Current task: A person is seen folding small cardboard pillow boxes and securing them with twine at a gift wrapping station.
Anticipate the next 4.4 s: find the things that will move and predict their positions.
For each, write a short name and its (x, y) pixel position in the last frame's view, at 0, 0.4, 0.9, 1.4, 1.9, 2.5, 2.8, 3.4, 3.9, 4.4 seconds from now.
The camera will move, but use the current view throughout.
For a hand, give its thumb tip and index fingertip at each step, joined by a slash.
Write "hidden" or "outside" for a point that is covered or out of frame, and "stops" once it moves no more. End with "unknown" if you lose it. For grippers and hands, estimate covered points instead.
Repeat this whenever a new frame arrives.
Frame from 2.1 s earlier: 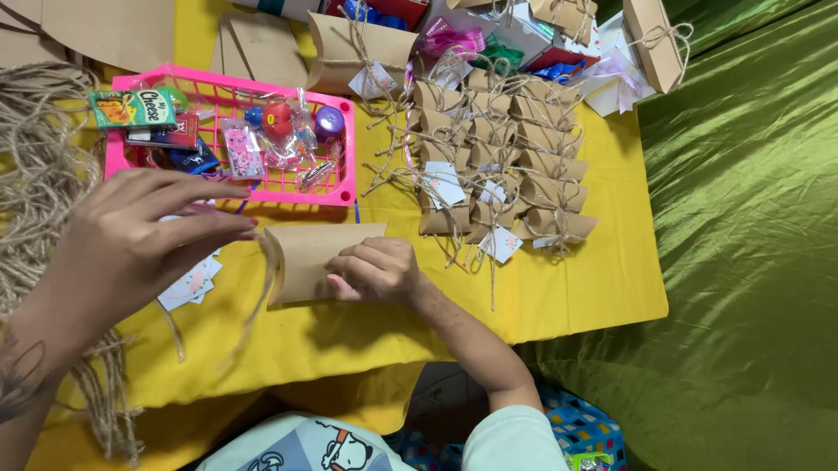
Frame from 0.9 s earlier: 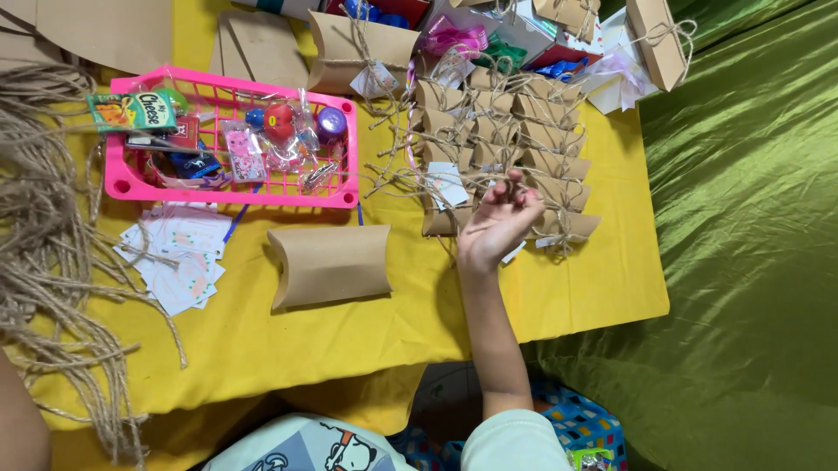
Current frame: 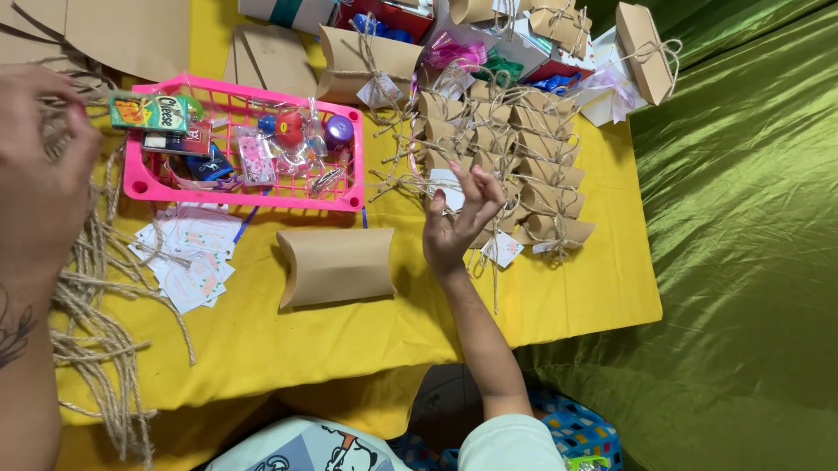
length of jute twine: (288, 164) (279, 172) (336, 252) (339, 255) (356, 269) (322, 292) (310, 290) (303, 289) (309, 293) (301, 288)
right hand: (444, 193)/(458, 168) (428, 193)/(431, 167) (360, 261)/(348, 274) (356, 259)/(343, 273) (401, 216)/(386, 220) (352, 247)/(334, 260) (353, 236)/(337, 234) (334, 258)/(325, 238) (342, 250)/(334, 243) (384, 239)/(361, 234)

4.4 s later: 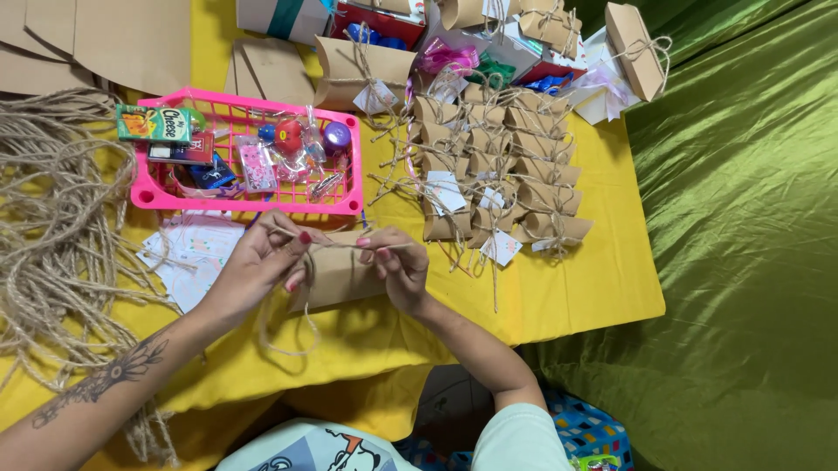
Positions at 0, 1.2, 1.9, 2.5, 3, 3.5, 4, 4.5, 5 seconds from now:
brown cardboard pillow box: (339, 270) (339, 270) (339, 270) (339, 270) (339, 270) (339, 270) (332, 267) (320, 267) (315, 288)
length of jute twine: (305, 294) (314, 286) (316, 282) (325, 296) (348, 297) (330, 272) (312, 257) (309, 256) (315, 263)
left hand: (301, 234)/(295, 237) (271, 208)/(297, 227) (313, 246)/(325, 226) (325, 293)/(340, 287) (314, 278)/(314, 291) (335, 239)/(340, 237) (311, 210)/(317, 208) (312, 231)/(311, 228) (309, 235)/(317, 239)
right hand: (385, 245)/(362, 240) (385, 237)/(353, 248) (347, 248)/(342, 271) (348, 282)/(360, 293) (404, 292)/(400, 287) (417, 258)/(419, 232) (352, 300)/(342, 263) (323, 300)/(325, 225) (327, 325)/(311, 244)

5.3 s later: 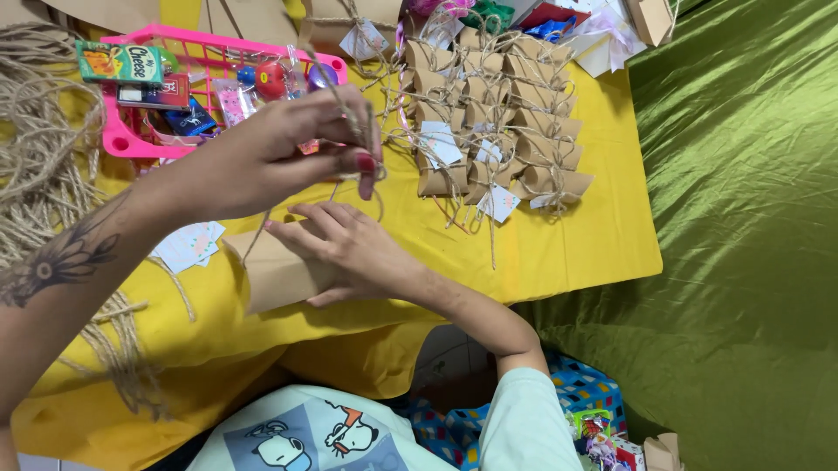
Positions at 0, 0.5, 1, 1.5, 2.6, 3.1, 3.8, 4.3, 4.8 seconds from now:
brown cardboard pillow box: (288, 266) (311, 236) (326, 228) stops
length of jute twine: (360, 164) (409, 137) (412, 135) (345, 186) (302, 215) (309, 224) (324, 220) (323, 210) (326, 222)
left hand: (369, 162)/(371, 172) (405, 143)/(420, 138) (402, 147)/(406, 142) (282, 160)/(285, 106) (215, 217)/(240, 207) (259, 200)/(244, 199) (91, 107)/(98, 109) (186, 81)/(182, 68) (217, 131)/(231, 105)
right hand: (307, 307)/(270, 224) (319, 272)/(300, 195) (304, 262)/(323, 225) (412, 182)/(397, 183) (341, 250)/(352, 262) (354, 267)/(363, 285) (394, 301)/(452, 353) (546, 421)/(570, 425) (186, 257)/(227, 224)

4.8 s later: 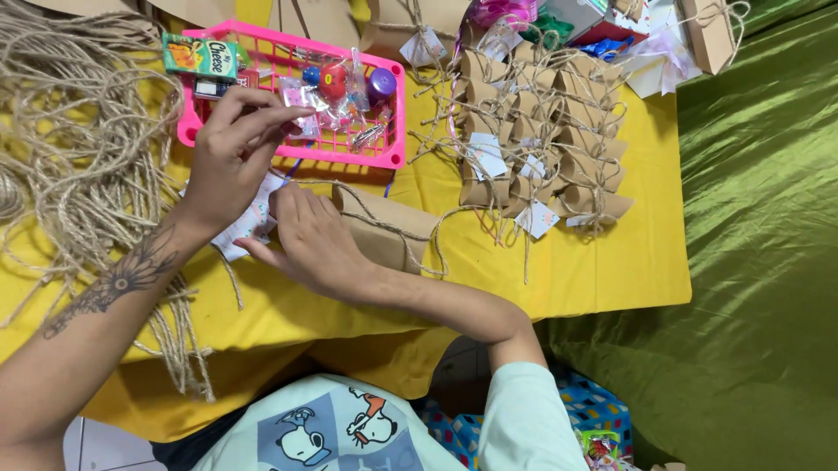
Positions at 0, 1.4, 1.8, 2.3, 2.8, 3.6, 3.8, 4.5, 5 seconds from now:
length of jute twine: (377, 222) (363, 209) (360, 201) (354, 199) (356, 202) stops
small white gift tag: (266, 207) (350, 145) (356, 172) (348, 171) (354, 170) (347, 173) (346, 172) (351, 171) (346, 176)
left hand: (285, 125)/(302, 101) (330, 172)/(329, 150) (342, 186)/(342, 168) (342, 188)/(338, 170) (345, 185)/(350, 166) (340, 188)/(344, 175) (339, 192)/(348, 181) (331, 187)/(339, 176) (336, 194)/(341, 190)
right hand: (239, 243)/(278, 214) (364, 174)/(364, 159) (370, 182)/(368, 184) (365, 182)/(364, 184) (369, 178)/(366, 182) (361, 184)/(361, 185) stops

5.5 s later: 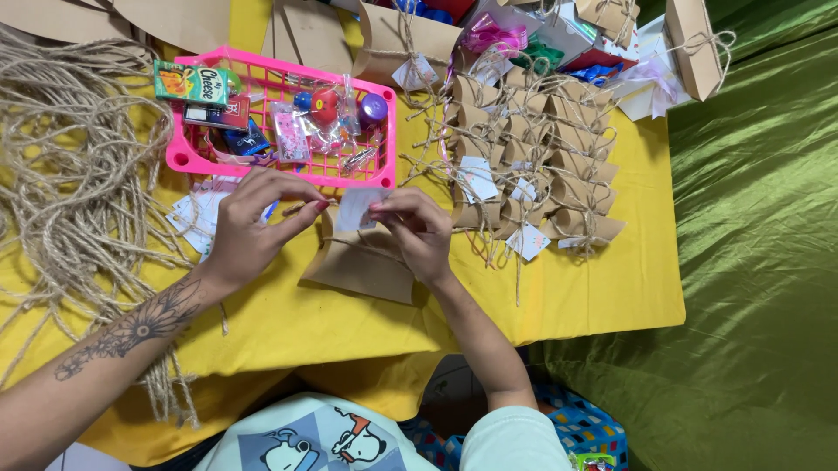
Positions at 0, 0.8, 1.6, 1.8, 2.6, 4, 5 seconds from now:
length of jute twine: (360, 243) (355, 236) (347, 225) (347, 226) (337, 231) (362, 237) (362, 244)
small white gift tag: (359, 209) (341, 240) (357, 248) (360, 246) (352, 247) (349, 196) (327, 214)
left hand: (323, 204)/(322, 199) (333, 215)/(334, 207) (339, 227)/(346, 214) (337, 227)/(346, 214) (340, 225)/(331, 215) (331, 229)/(322, 199) (319, 208)/(306, 218)
right hand: (377, 212)/(378, 208) (358, 222)/(371, 218) (360, 221)/(369, 213) (361, 220)/(370, 212) (350, 227)/(343, 222) (393, 245)/(402, 245) (340, 295)/(334, 288)

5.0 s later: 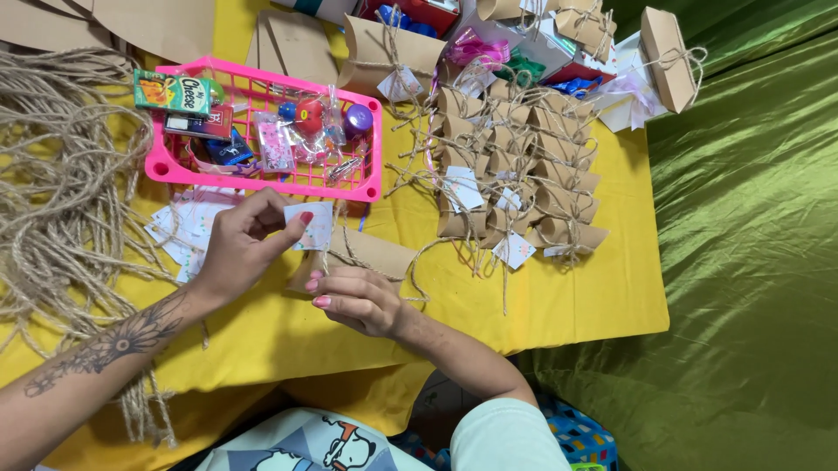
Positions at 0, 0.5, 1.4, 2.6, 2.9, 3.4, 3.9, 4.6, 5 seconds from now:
brown cardboard pillow box: (354, 263) (354, 263) (354, 263) (354, 288) (347, 294) (334, 268) (327, 264) (329, 261) (332, 256)
length of jute twine: (343, 255) (336, 261) (340, 266) (355, 276) (352, 278) (337, 265) (334, 252) (340, 238) (319, 251)
small white gift tag: (309, 225) (309, 212) (368, 237) (364, 250) (360, 252) (325, 232) (320, 221) (317, 216) (324, 221)
left hand: (300, 219)/(287, 229) (300, 212)/(311, 206) (359, 245)/(374, 235) (351, 235)/(323, 245) (344, 251)/(313, 264) (326, 261)/(325, 274) (321, 240)/(331, 248) (300, 241)/(338, 228) (271, 242)/(297, 255)
right hand: (320, 307)/(314, 301) (320, 342)/(307, 341) (251, 441)/(245, 435) (352, 334)/(376, 339) (358, 304)/(383, 313) (331, 292)/(350, 291) (359, 254)/(343, 259) (363, 233)/(340, 235) (355, 257)/(341, 253)

